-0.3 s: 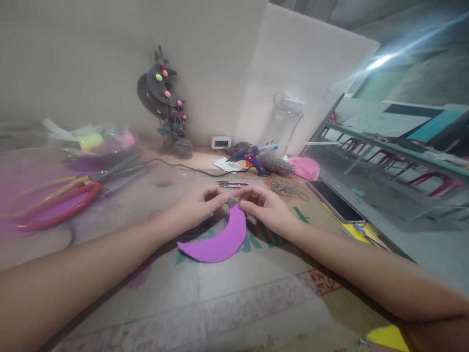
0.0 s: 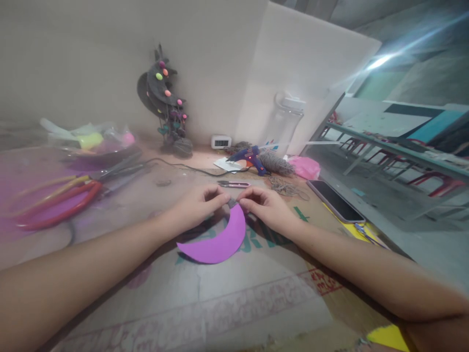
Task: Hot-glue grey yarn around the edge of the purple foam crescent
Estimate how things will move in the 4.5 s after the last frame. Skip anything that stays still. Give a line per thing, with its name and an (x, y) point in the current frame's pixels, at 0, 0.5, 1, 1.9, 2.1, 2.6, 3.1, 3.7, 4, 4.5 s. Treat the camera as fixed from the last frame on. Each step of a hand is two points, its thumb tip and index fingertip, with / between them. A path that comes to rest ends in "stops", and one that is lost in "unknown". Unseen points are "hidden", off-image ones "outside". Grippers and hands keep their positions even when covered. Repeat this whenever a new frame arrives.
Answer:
purple foam crescent: (226, 243) (229, 246) (230, 246) (231, 233) (233, 234) (235, 236) (235, 235) (235, 235) (235, 236) (234, 239)
left hand: (231, 196)/(226, 208) (233, 198)/(226, 210) (233, 198)/(227, 211) (228, 188)/(222, 203) (229, 191)/(233, 188) (228, 196)/(232, 192) (229, 195)/(228, 193) (229, 196)/(232, 191) (229, 196)/(233, 193) (231, 199)/(235, 196)
right hand: (238, 201)/(239, 203) (240, 198)/(243, 202) (241, 196)/(245, 201) (239, 201)/(243, 209) (239, 200)/(245, 212) (238, 199)/(246, 213) (238, 198)/(247, 212) (238, 198)/(247, 212) (245, 190)/(247, 195) (241, 198)/(235, 190)

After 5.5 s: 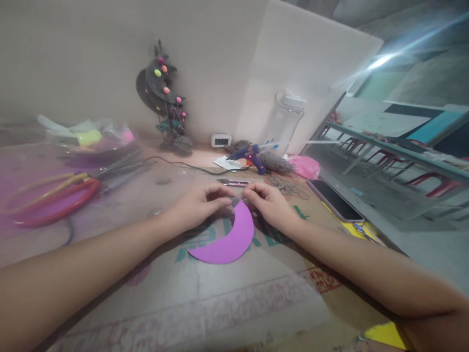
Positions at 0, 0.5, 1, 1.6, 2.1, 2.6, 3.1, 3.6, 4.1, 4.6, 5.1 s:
purple foam crescent: (236, 242) (236, 243) (235, 244) (233, 237) (234, 238) (236, 241) (235, 242) (236, 220) (257, 193) (243, 190) (241, 189)
grey yarn strand: (237, 199) (237, 201) (237, 201) (235, 197) (235, 197) (236, 199) (236, 200) (228, 184) (249, 197) (228, 198) (227, 195)
left hand: (232, 201)/(237, 200) (232, 202)/(237, 201) (232, 202)/(236, 200) (230, 197)/(234, 195) (230, 199)/(235, 196) (231, 200)/(235, 199) (232, 200)/(236, 199) (224, 185)/(225, 182) (219, 176)/(219, 184) (227, 186)/(224, 195) (226, 188)/(222, 198)
right hand: (242, 191)/(245, 199) (242, 191)/(247, 202) (243, 189)/(246, 200) (241, 196)/(235, 185) (240, 194)/(241, 198) (243, 188)/(247, 200) (245, 185)/(249, 203) (243, 195)/(244, 200) (258, 194)/(261, 192) (249, 200)/(244, 195) (249, 198)/(247, 192)

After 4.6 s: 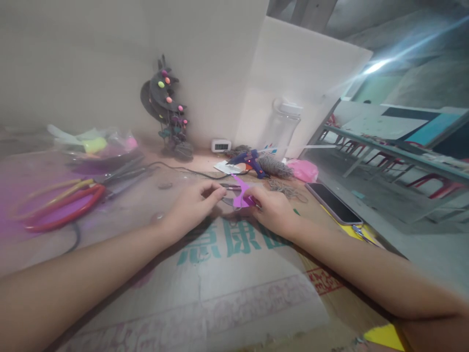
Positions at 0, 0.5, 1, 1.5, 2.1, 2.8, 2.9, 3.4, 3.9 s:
purple foam crescent: (243, 194) (241, 193) (252, 174) (251, 185) (251, 192) (247, 193) (245, 195) (245, 190) (246, 191)
blue hot glue gun: (248, 158) (248, 158) (248, 158) (248, 158) (247, 157) (283, 150) (289, 160) (267, 206) (264, 206)
grey yarn strand: (228, 201) (227, 199) (225, 192) (221, 193) (222, 195) stops
left hand: (227, 190)/(224, 199) (226, 192)/(223, 202) (221, 186)/(221, 193) (221, 185)/(219, 194) (222, 188)/(217, 200) stops
right hand: (249, 204)/(244, 198) (249, 202)/(247, 196) (257, 181)/(253, 182) (259, 179)/(258, 192) (247, 171)/(250, 165) (270, 158)/(266, 159) (272, 170)/(269, 170) (257, 216)/(258, 214) (253, 215)/(258, 214)

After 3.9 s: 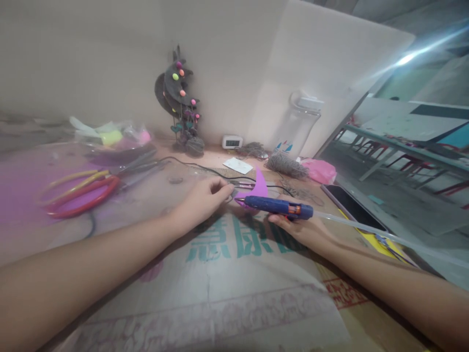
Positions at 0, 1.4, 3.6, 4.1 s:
purple foam crescent: (259, 190) (259, 190) (254, 194) (256, 200)
blue hot glue gun: (278, 207) (276, 208) (280, 204) (284, 198)
right hand: (266, 215)/(271, 215) (264, 216)/(275, 217) (268, 209)/(277, 213) (272, 204)/(274, 207)

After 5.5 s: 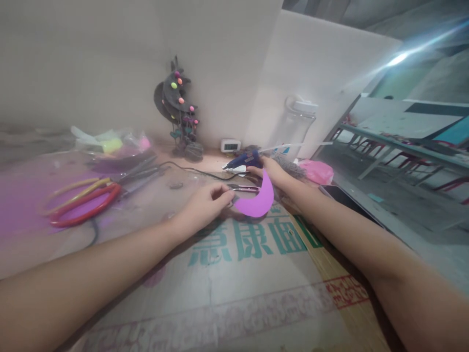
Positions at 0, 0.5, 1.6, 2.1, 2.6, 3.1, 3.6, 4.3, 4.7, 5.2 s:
purple foam crescent: (262, 201) (260, 190) (257, 202) (268, 208) (270, 212) (277, 208) (276, 210) (277, 212) (277, 213) (266, 189)
grey yarn strand: (234, 199) (232, 193) (235, 199) (238, 204) (239, 205) (239, 204) (239, 204) (240, 208) (241, 208) (234, 194)
left hand: (236, 192)/(228, 204) (232, 186)/(225, 198) (236, 193)/(230, 204) (238, 197)/(233, 208) (240, 198)/(232, 209) (239, 197)/(233, 208) (239, 198)/(233, 209) (241, 201)/(235, 211) (241, 201)/(235, 212) (233, 189)/(227, 199)
right hand: (247, 169)/(248, 164) (267, 184)/(257, 185) (262, 193)/(261, 197) (275, 177)/(275, 180) (273, 177)/(274, 182) (263, 191)/(254, 183) (251, 208)/(246, 203) (249, 203)/(250, 205) (250, 201)/(251, 203) (257, 206)/(249, 189)

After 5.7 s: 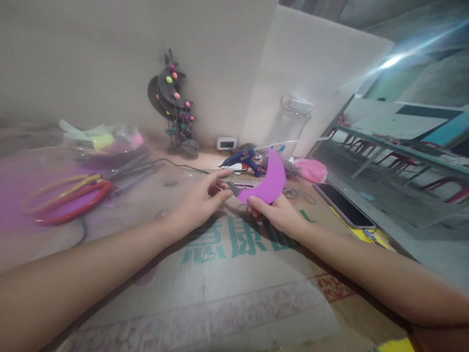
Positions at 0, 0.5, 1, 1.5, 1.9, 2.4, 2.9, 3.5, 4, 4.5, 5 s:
purple foam crescent: (270, 185) (269, 186) (268, 187) (270, 183) (270, 182) (265, 187) (271, 205) (272, 208) (271, 201) (263, 178) (259, 180)
grey yarn strand: (234, 190) (235, 195) (237, 197) (236, 188) (234, 188) (233, 195) (234, 203) (235, 204) (235, 201) (235, 198) (236, 206)
left hand: (232, 191)/(234, 173) (234, 201)/(238, 189) (235, 201)/(239, 192) (228, 193)/(231, 173) (227, 186)/(231, 194) (230, 190)/(227, 199) (234, 195)/(229, 206) (234, 197)/(229, 207) (233, 194)/(227, 204) (234, 195)/(231, 202) (237, 205)/(237, 208)
right hand: (247, 196)/(252, 211) (246, 199)/(250, 213) (247, 199)/(250, 212) (249, 192)/(254, 210) (248, 192)/(253, 207) (242, 208)/(238, 200) (253, 193)/(246, 183) (243, 201)/(245, 205) (246, 203)/(243, 194) (250, 192)/(255, 211) (247, 195)/(254, 211)

